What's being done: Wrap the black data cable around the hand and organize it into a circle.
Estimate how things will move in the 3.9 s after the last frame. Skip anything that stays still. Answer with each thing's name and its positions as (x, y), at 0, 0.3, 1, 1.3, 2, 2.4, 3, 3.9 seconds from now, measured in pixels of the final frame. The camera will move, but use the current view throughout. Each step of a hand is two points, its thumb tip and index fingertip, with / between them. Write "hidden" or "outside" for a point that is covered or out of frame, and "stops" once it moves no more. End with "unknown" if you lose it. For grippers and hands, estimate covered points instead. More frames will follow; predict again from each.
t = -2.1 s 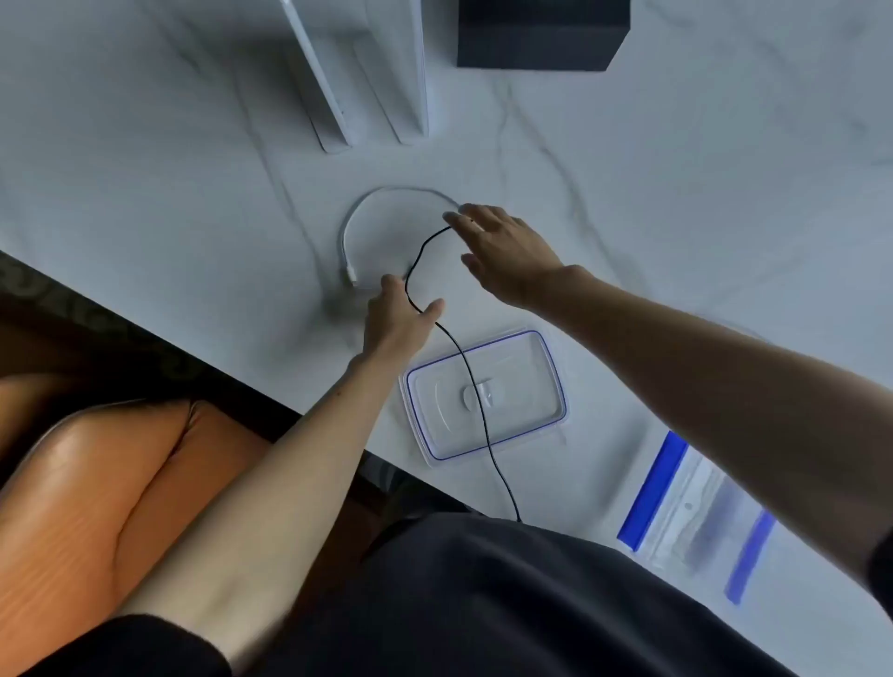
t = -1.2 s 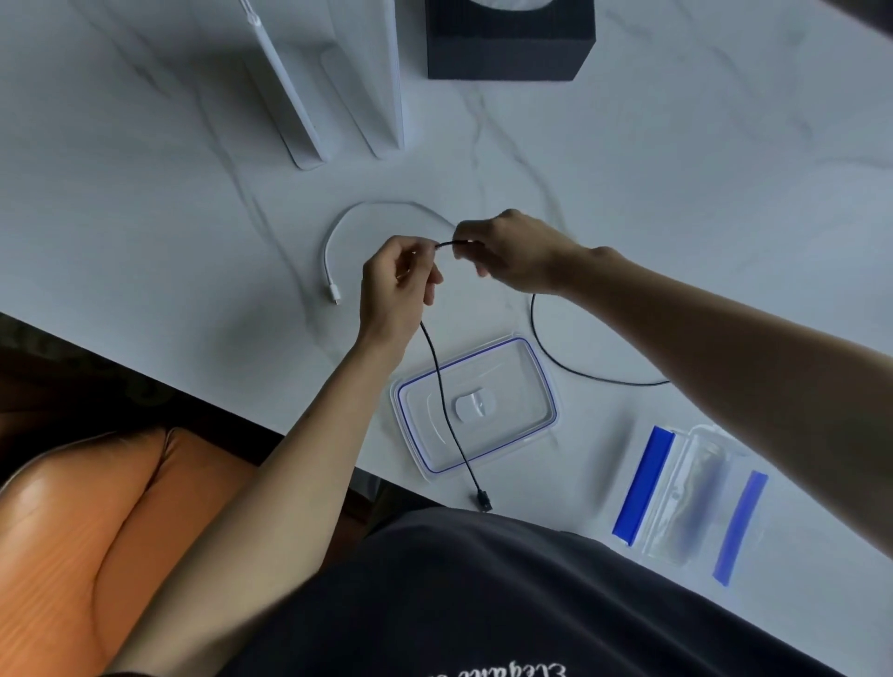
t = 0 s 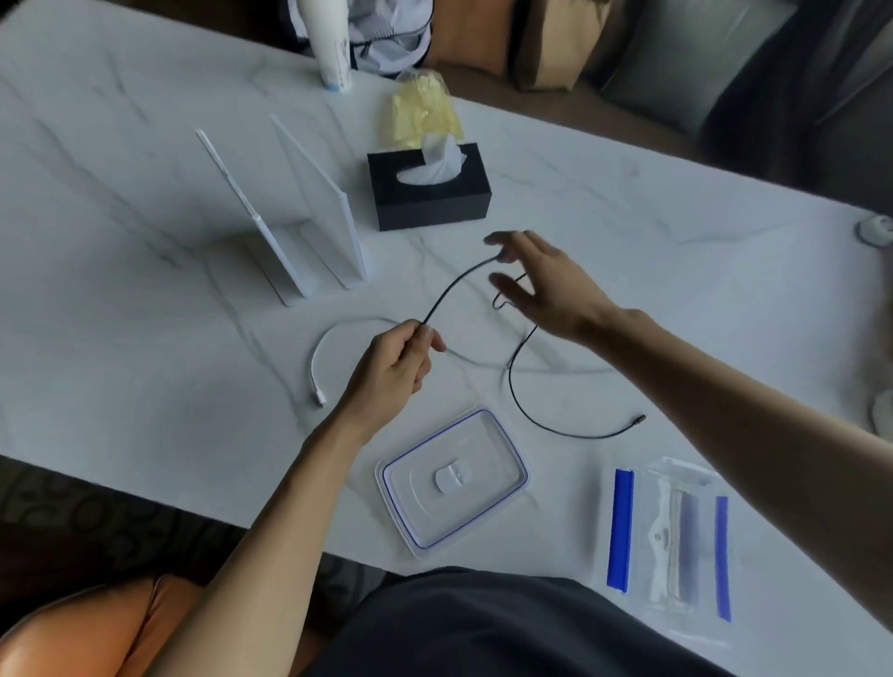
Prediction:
black data cable: (481, 264) (534, 311) (810, 329) (855, 376) hidden outside outside outside
left hand: (429, 325)/(440, 354) (475, 294)/(493, 323) (885, 192)/outside (887, 187)/(854, 127) outside unknown
right hand: (497, 271)/(490, 250) (548, 244)/(541, 253) (760, 346)/(737, 371) (850, 406)/(816, 392) outside outside outside outside

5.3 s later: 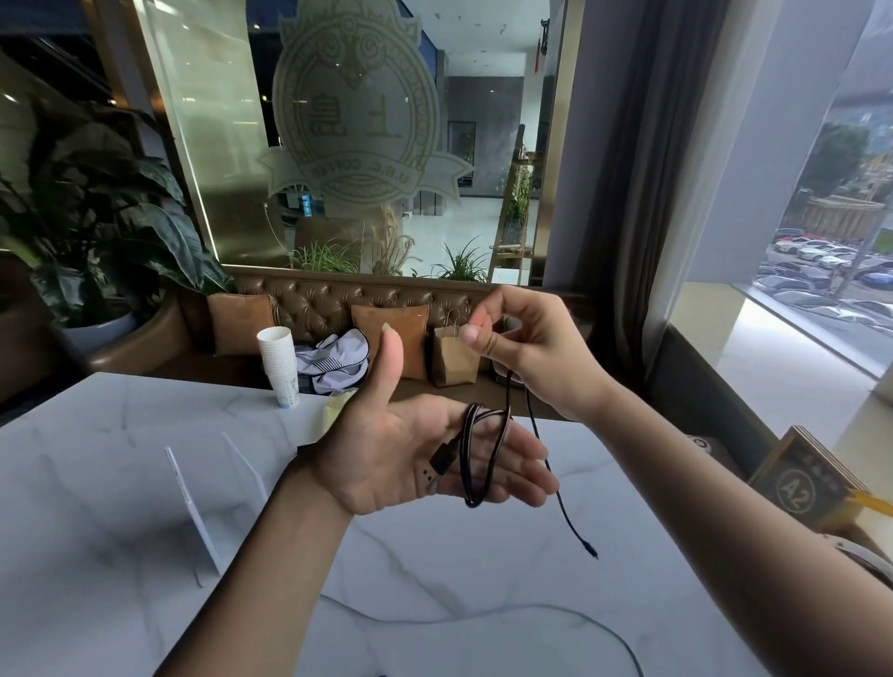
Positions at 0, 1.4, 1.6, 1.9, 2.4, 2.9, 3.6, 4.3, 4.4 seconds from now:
black data cable: (481, 449) (425, 383) (447, 416) (433, 405) (424, 351) (433, 374) (458, 390) (463, 377) (466, 379)
left hand: (410, 329)/(547, 457) (372, 310)/(455, 347) (395, 321)/(494, 405) (347, 294)/(504, 388) (339, 297)/(441, 303) (407, 314)/(466, 331) (429, 319)/(449, 411) (427, 301)/(431, 375) (434, 306)/(442, 374)
right hand: (460, 335)/(475, 337) (466, 393)/(469, 389) (459, 370)/(469, 355) (460, 341)/(464, 350) (459, 401)/(465, 415) (486, 384)/(486, 385) (465, 340)/(467, 361) (466, 323)/(461, 341) (465, 325)/(467, 330)

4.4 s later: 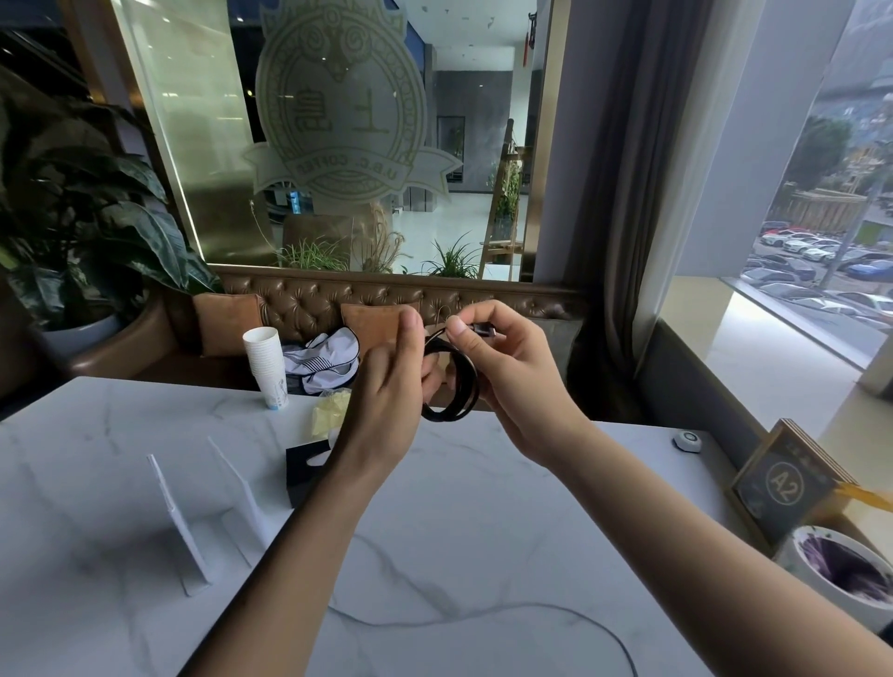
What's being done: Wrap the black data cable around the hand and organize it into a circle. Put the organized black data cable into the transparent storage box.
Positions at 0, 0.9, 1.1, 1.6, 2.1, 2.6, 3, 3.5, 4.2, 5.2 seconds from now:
black data cable: (451, 382) (453, 374) (455, 369) (472, 366) (477, 379) (483, 380) (490, 379) (487, 384) (554, 527) outside
left hand: (416, 308)/(426, 378) (437, 323)/(436, 363) (437, 321)/(439, 359) (451, 317)/(460, 354) (462, 337)/(469, 377) (467, 337)/(460, 374) (469, 336)/(458, 376) (467, 342)/(459, 380) (539, 479)/(548, 513) outside
right hand: (450, 326)/(452, 331) (467, 324)/(444, 362) (462, 350)/(446, 358) (461, 376)/(466, 333) (504, 318)/(497, 329) (526, 304)/(521, 315) (536, 312)/(548, 284) (525, 350)/(518, 341) (584, 509)/(575, 502) outside

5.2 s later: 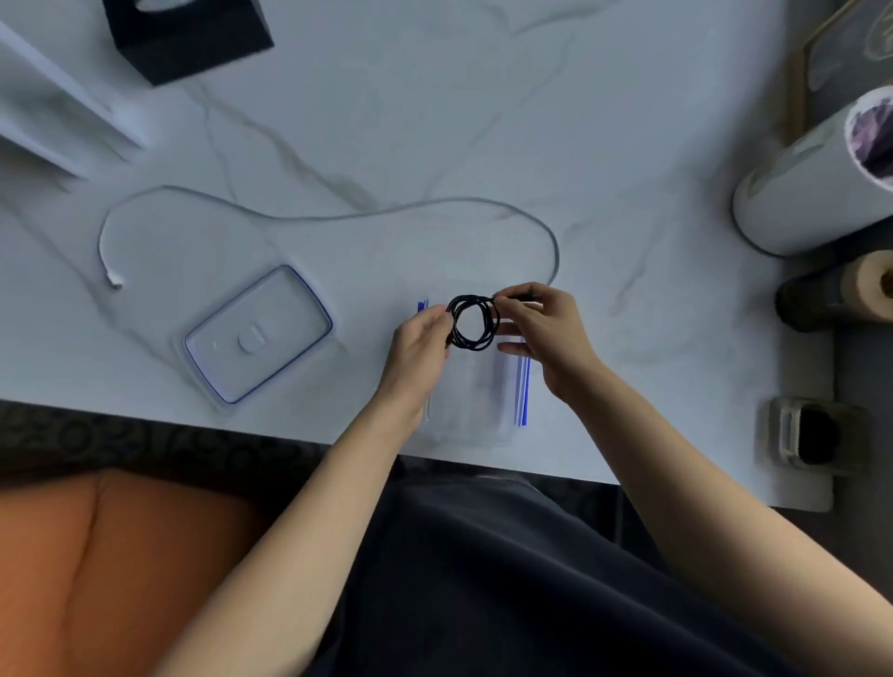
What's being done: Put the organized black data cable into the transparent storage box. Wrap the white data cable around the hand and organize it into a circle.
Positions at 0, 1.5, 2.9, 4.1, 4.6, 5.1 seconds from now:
white data cable: (349, 215) (349, 215) (349, 215) outside outside (258, 45)
left hand: (451, 315)/(469, 322) (445, 310)/(440, 301) (127, 273)/(103, 273) (69, 180)/(108, 189) outside outside
right hand: (499, 304)/(494, 305) (491, 322)/(492, 321) (174, 207)/(178, 182) outside (195, 84)/(176, 98) outside/(225, 6)

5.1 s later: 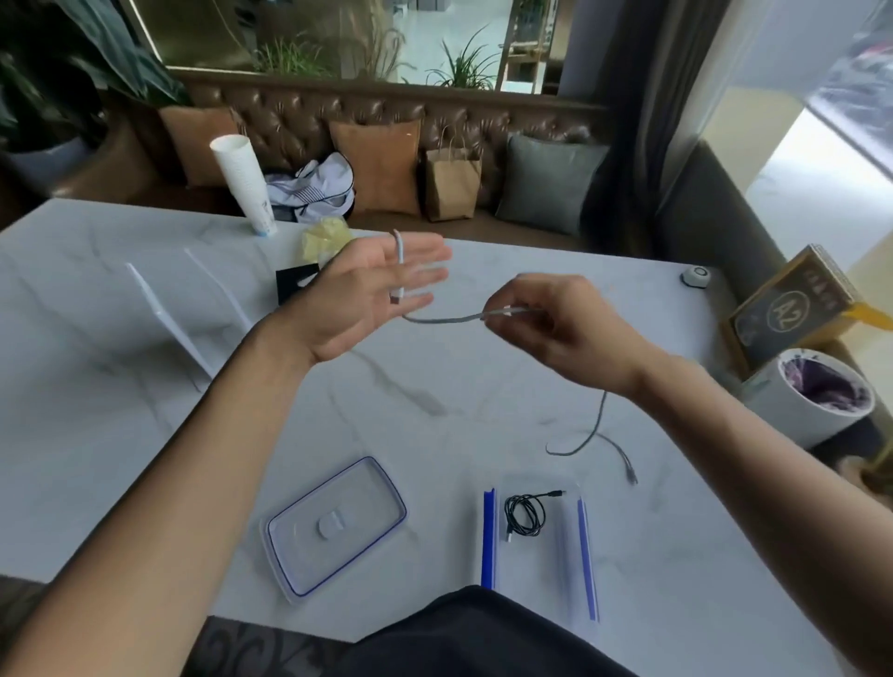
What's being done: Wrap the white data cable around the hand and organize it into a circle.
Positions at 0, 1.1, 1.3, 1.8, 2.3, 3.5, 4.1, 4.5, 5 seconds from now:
white data cable: (446, 320) (444, 225) (438, 236) (470, 255) (440, 170) (452, 203) (434, 176) (456, 208) (463, 215)
left hand: (425, 273)/(447, 253) (440, 156)/(458, 131) (442, 170)/(459, 166) (455, 133)/(549, 261) (334, 68)/(475, 111) (370, 75)/(538, 152) (381, 105)/(452, 134) (441, 134)/(494, 207) (445, 116)/(493, 209)
right hand: (491, 313)/(489, 317) (486, 272)/(499, 293) (506, 249)/(512, 260) (485, 187)/(493, 191) (481, 239)/(479, 261) (493, 207)/(497, 223) (488, 239)/(485, 237) (489, 199)/(474, 196) (472, 167)/(470, 167)

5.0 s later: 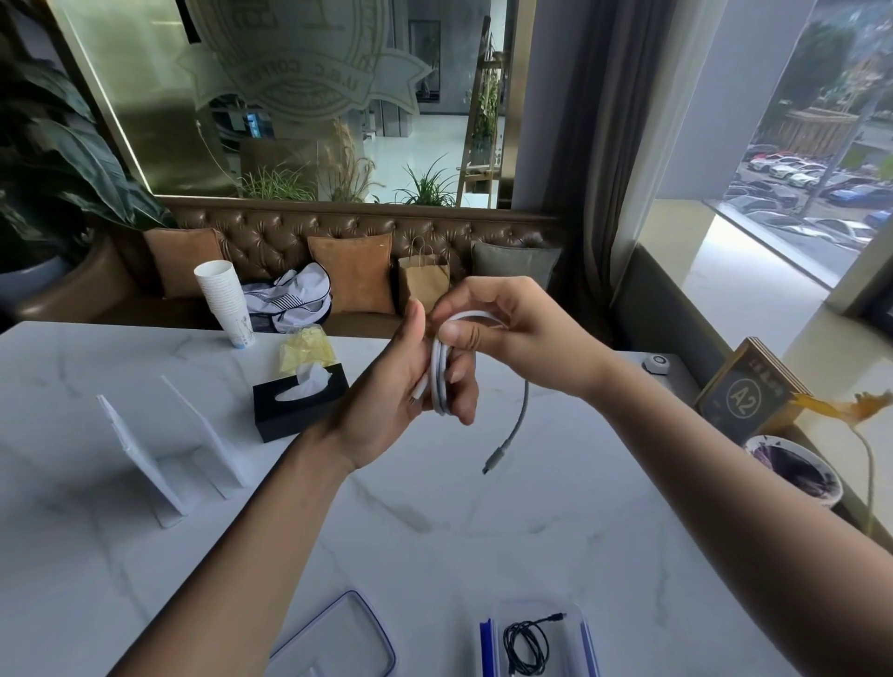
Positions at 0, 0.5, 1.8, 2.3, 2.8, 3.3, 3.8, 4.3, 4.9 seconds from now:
white data cable: (441, 374) (463, 361) (460, 344) (461, 334) (465, 343) (418, 335) (434, 336) (458, 327) (470, 323)
left hand: (421, 298)/(468, 377) (428, 301)/(455, 381) (429, 305)/(446, 351) (429, 295)/(461, 322) (444, 314)/(475, 329) (398, 305)/(420, 344) (410, 304)/(411, 348) (427, 309)/(451, 342) (439, 308)/(465, 339)
right hand: (446, 330)/(444, 325) (446, 315)/(453, 329) (523, 262)/(507, 297) (485, 283)/(466, 303) (443, 350)/(432, 351) (534, 364)/(509, 359) (522, 324)/(520, 324) (522, 296)/(508, 309) (495, 321)/(482, 318)

